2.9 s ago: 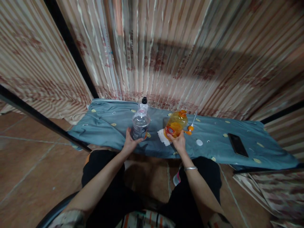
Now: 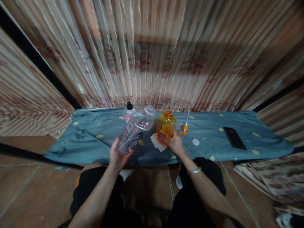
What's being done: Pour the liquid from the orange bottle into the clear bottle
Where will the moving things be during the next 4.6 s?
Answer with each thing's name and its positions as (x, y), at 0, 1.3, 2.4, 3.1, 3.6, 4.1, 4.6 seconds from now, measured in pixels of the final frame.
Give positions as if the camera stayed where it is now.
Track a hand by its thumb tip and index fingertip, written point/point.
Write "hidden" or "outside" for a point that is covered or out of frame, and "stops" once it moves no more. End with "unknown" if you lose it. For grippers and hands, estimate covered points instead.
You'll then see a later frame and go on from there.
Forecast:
large clear plastic bottle: (135, 130) (126, 133) (126, 128) (125, 126) stops
left hand: (120, 136)/(126, 134) (109, 137)/(110, 133) (111, 138)/(107, 127) (111, 137)/(107, 128) (111, 136)/(107, 128) (113, 136)/(106, 126) (113, 134)/(106, 124)

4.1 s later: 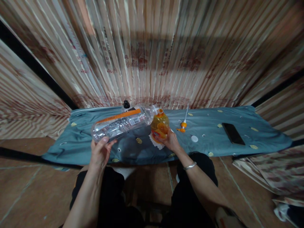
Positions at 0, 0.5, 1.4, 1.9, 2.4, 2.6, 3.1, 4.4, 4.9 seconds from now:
left hand: (110, 136)/(103, 126) (110, 134)/(103, 124) (113, 130)/(107, 121) (113, 132)/(106, 121) (113, 132)/(107, 124) (113, 132)/(107, 124) (113, 131)/(106, 122) (114, 131)/(104, 119) (114, 131)/(105, 118)

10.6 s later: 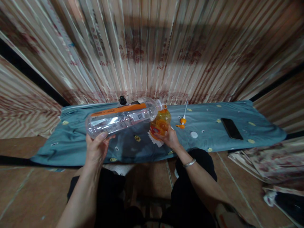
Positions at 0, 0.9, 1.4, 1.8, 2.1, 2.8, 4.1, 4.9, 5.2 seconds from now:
left hand: (109, 131)/(98, 117) (109, 133)/(97, 119) (108, 134)/(98, 122) (108, 134)/(96, 121) (109, 134)/(97, 122) (110, 135)/(95, 120) (109, 135)/(96, 124) stops

